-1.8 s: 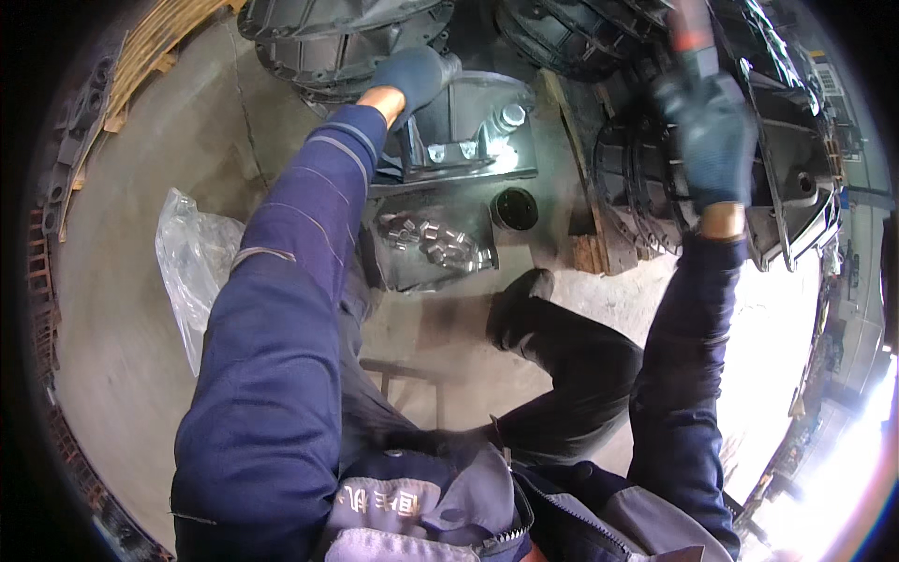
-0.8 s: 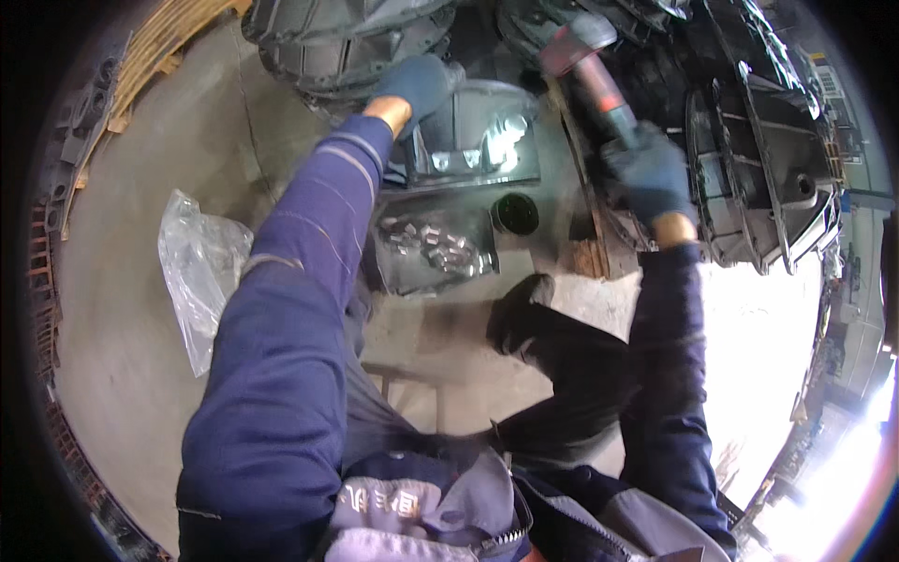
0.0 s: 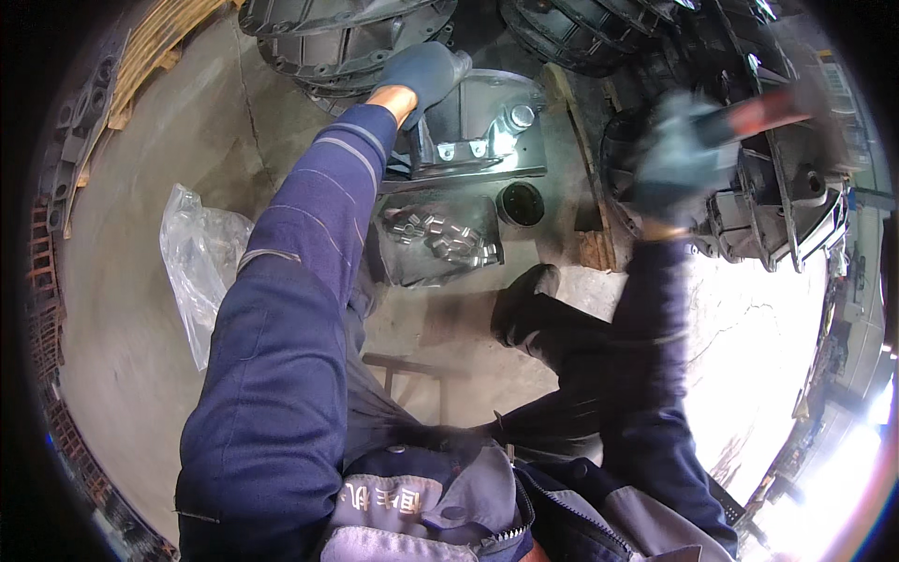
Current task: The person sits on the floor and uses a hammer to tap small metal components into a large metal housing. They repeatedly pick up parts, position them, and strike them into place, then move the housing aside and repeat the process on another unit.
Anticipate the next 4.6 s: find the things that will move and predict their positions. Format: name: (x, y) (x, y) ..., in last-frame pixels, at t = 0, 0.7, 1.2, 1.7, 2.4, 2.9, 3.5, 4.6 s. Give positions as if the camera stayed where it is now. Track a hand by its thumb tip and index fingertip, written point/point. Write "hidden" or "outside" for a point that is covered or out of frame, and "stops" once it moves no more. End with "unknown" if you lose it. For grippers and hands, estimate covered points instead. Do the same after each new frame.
red-handled hammer: (759, 112) (564, 135) (464, 252) (451, 263) (451, 263) (451, 263) hidden hidden
gray metal bell housing: (469, 121) (470, 124) (472, 124) (471, 124) (472, 125) (473, 126) (480, 149) (747, 459)
steel bushing driver punch: (521, 118) (521, 118) (521, 118) (527, 119) (547, 103) hidden hidden hidden
left hand: (465, 62)/(442, 70) (470, 63)/(449, 68) (465, 59)/(440, 68) (464, 60)/(440, 68) (463, 60)/(439, 68) (463, 60)/(436, 74) (469, 113)/(441, 105) (789, 483)/(795, 456)
right hand: (671, 116)/(670, 118) (572, 194)/(583, 185) (449, 274)/(448, 280) (515, 131)/(534, 115) (540, 97)/(555, 93) (487, 230)/(488, 235) (499, 179)/(475, 162) (710, 490)/(701, 461)

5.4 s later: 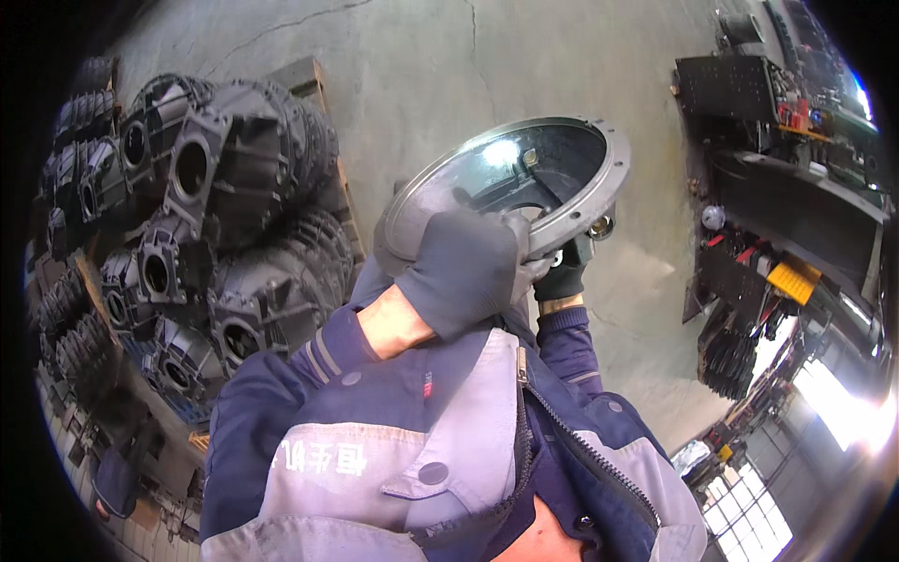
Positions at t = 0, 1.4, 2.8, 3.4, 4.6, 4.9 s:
gray metal bell housing: (506, 204) hidden (156, 150) (160, 146) (145, 149) (139, 154)

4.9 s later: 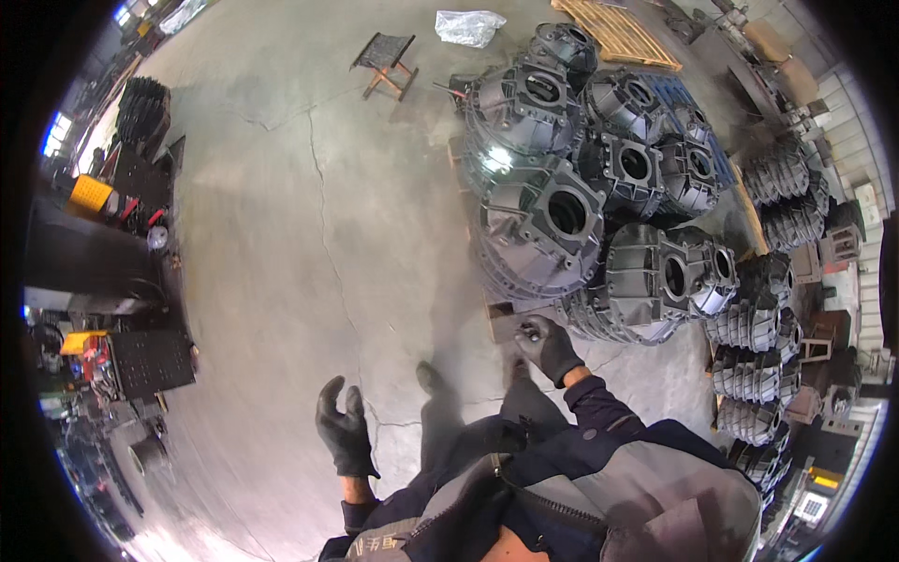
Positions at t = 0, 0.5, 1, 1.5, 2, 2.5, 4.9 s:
gray metal bell housing: (562, 49) (562, 49) (562, 49) (562, 49) (562, 49) (565, 46) (519, 88)
left hand: (351, 388)/(340, 381) (252, 212)/(246, 201) (287, 125)/(284, 122) outside outside outside (534, 65)/(532, 69)
right hand: (520, 338)/(523, 326) (435, 265)/(443, 260) (444, 95)/(454, 95) (450, 107)/(456, 115) (520, 42)/(523, 44) (573, 33)/(572, 34) (508, 87)/(512, 87)

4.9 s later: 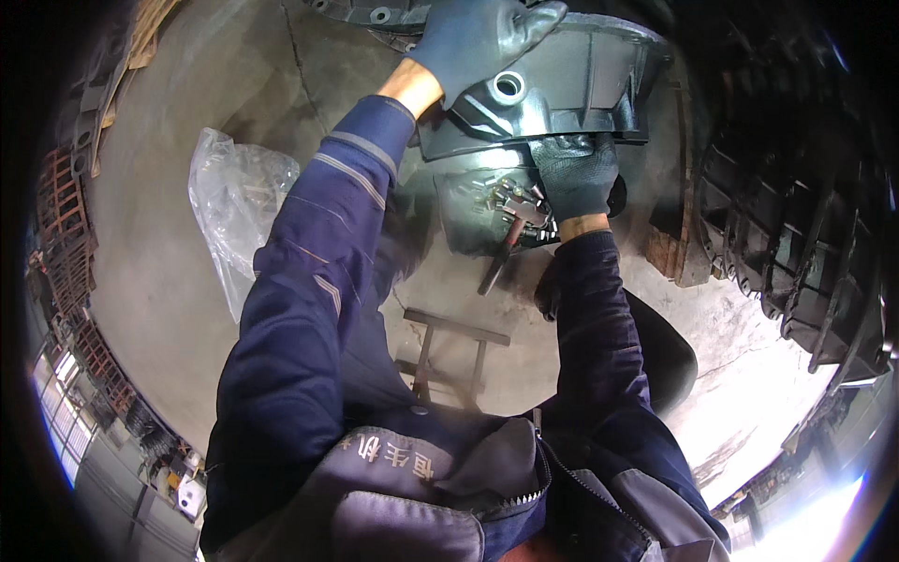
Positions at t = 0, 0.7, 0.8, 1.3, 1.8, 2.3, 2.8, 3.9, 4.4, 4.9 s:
gray metal bell housing: (548, 81) (535, 106) (536, 109) (539, 97) (556, 80) (573, 147) (573, 147) (573, 147) (573, 147) (543, 111)
small metal bushing: hidden hidden hidden hidden hidden (637, 232) (627, 212) (638, 227) (628, 214) (635, 215)
left hand: (553, 20)/(517, 25) (543, 7)/(510, 11) (537, 5)/(504, 8) outside outside/(483, 17) (611, 226)/(629, 194) (603, 203)/(613, 172) (610, 217)/(617, 177) (503, 56)/(490, 34) outside/(454, 2)
right hand: (583, 126)/(569, 109) (563, 200)/(568, 201) (557, 206)/(562, 208) (486, 193)/(502, 188) (502, 190)/(511, 188) (600, 237)/(623, 204) (613, 237)/(637, 186) (617, 238)/(629, 195) (625, 233)/(640, 204) (631, 221)/(641, 206)

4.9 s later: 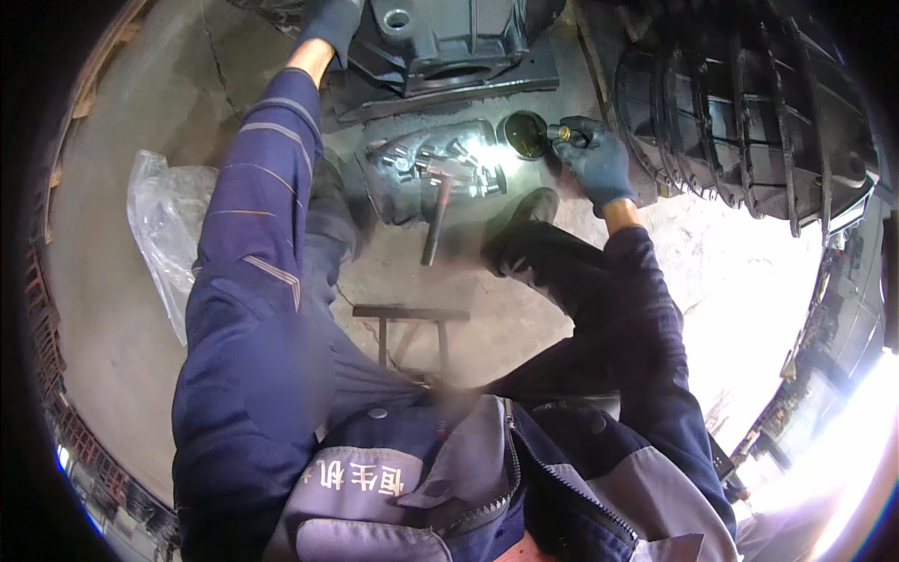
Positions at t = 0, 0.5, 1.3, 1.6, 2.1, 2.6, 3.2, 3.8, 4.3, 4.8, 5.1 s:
gray metal bell housing: (438, 39) (436, 45) (436, 51) (436, 47) (438, 44) (437, 18) (428, 20) (424, 22) (424, 22) (439, 17) (430, 52)
small metal bushing: (558, 133) (536, 137) (520, 137) (520, 135) (528, 132) (542, 39) (431, 10) (420, 10) (415, 11) (403, 16) (403, 16)
left hand: outside outside outside/(309, 2) outside/(312, 2) outside outside outside outside outside outside outside
right hand: (555, 139)/(562, 125) (532, 139)/(542, 133) (524, 141)/(531, 141) (519, 142)/(527, 143) (524, 140)/(534, 135) (554, 54)/(555, 32) (437, 26)/(443, 1) (424, 27)/(433, 4) (417, 28)/(423, 2) (468, 171)/(475, 158) (427, 240)/(431, 247)

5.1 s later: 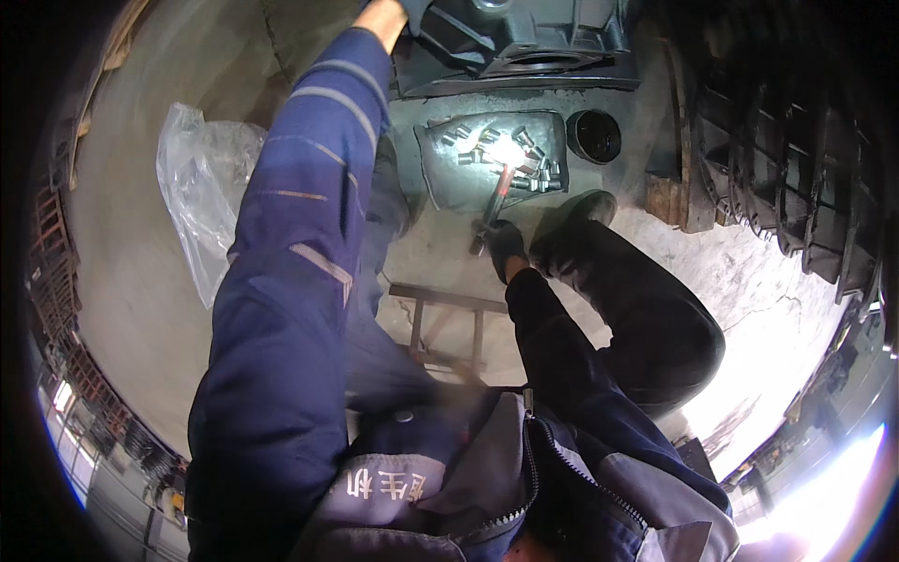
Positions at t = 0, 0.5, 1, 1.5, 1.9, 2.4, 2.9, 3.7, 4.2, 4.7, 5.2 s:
red-handled hammer: (501, 187) (521, 176) outside outside outside (546, 144) (491, 199) (491, 199) (491, 199) (491, 199) (514, 177)
gray metal bell housing: (517, 34) (541, 6) (542, 7) (541, 7) (538, 8) (512, 36) (516, 42) (542, 7) (539, 5) (523, 42) (539, 7)
steel bushing driver punch: hidden hidden hidden hidden hidden hidden hidden (564, 104) outside outside outside
right hand: (478, 225)/(480, 233) (510, 205)/(512, 202) (634, 117)/(642, 117) (624, 94)/(659, 102) (607, 109)/(640, 110) (527, 197)/(529, 205) (506, 181)/(526, 175) (567, 92)/(578, 80) outside (494, 197)/(505, 190) (506, 206)/(503, 215)

